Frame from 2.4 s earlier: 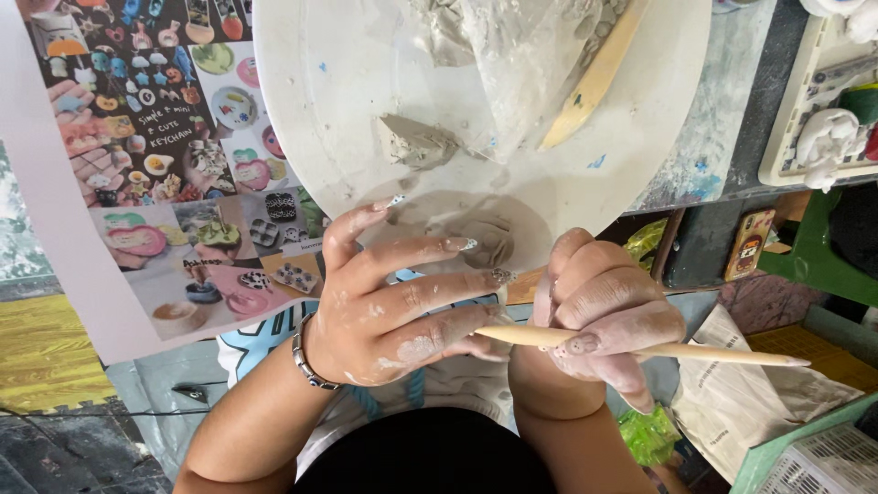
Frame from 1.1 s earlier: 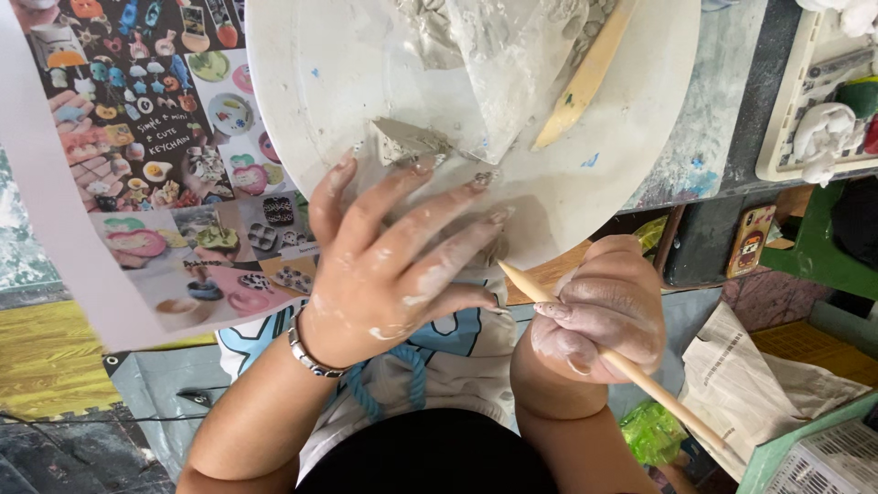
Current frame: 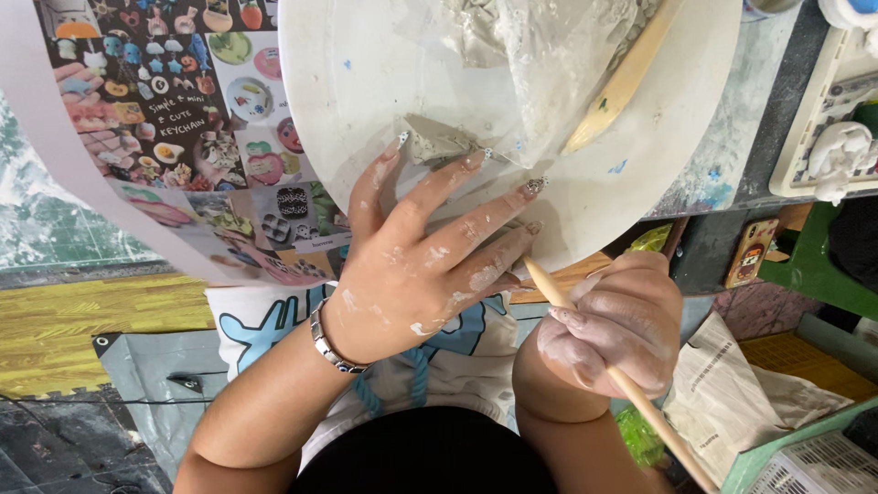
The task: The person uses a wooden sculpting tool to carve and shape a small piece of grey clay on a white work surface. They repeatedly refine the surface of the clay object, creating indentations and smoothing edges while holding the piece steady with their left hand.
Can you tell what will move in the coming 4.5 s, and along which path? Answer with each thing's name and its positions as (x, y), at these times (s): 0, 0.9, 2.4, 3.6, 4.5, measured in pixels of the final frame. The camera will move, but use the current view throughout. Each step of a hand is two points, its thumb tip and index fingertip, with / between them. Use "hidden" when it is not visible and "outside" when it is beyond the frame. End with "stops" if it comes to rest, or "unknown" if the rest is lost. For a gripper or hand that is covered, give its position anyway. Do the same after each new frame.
pointed wooden sculpting tool: (620, 377) (625, 380) (570, 261) (521, 252) (553, 227)
small rounded grey clay piece: hidden hidden (473, 239) (402, 203) (410, 208)
round white turntable board: (508, 121) (508, 121) (503, 115) (524, 104) (521, 115)
left hand: (500, 285)/(523, 234) (501, 287)/(521, 237) (484, 297)/(444, 192) (435, 260)/(385, 142) (438, 266)/(401, 148)
right hand: (581, 357)/(580, 317) (603, 383)/(600, 334) (539, 304)/(547, 273) (531, 251)/(536, 239) (580, 221)/(571, 212)

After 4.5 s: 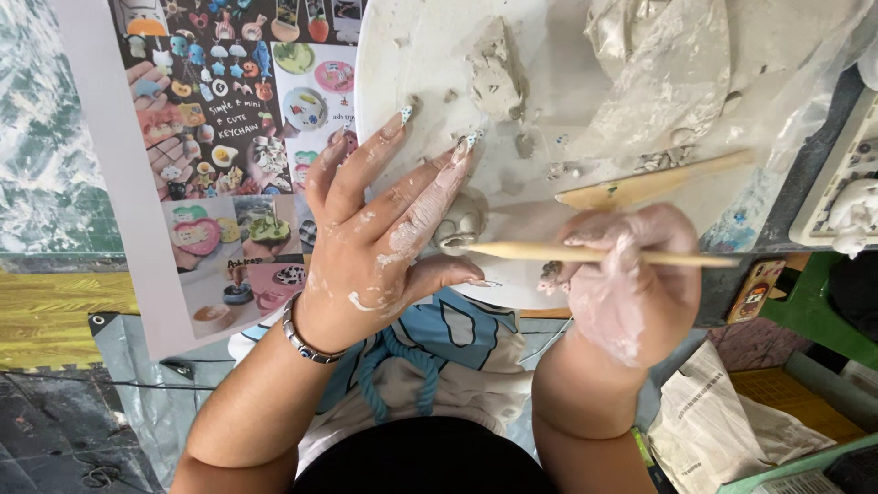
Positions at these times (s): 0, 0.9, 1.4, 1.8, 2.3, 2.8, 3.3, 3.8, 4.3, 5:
pointed wooden sculpting tool: (598, 254) (592, 237) (594, 238) (591, 239) (587, 240) (591, 241) (595, 241) (609, 246) (591, 261) (590, 256)
right hand: (627, 251)/(616, 241) (613, 231)/(608, 218) (616, 230)/(614, 219) (610, 232)/(608, 221) (608, 233)/(605, 222) (610, 229)/(612, 226) (618, 232)/(619, 227) (628, 235)/(626, 234) (609, 256)/(602, 252) (613, 250)/(608, 245)

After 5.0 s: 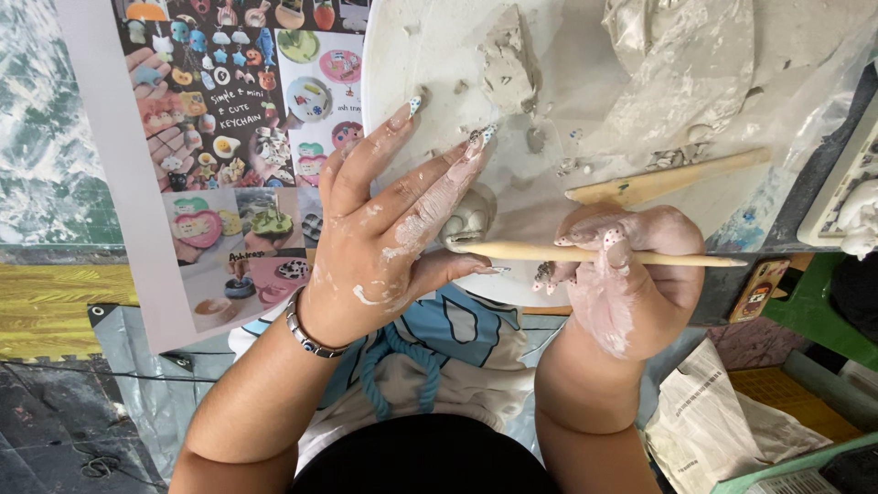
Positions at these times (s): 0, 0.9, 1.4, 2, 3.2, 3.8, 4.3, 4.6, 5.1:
pointed wooden sculpting tool: (598, 255) (604, 248) (615, 253) (619, 249) (623, 241) (607, 248) (602, 245) (608, 246) (615, 248)
right hand: (622, 249)/(616, 244) (625, 239)/(623, 232) (633, 238)/(632, 235) (639, 237)/(636, 235) (643, 232)/(644, 235) (628, 236)/(624, 239) (623, 233)/(623, 232) (628, 233)/(628, 235) (633, 236)/(628, 240)

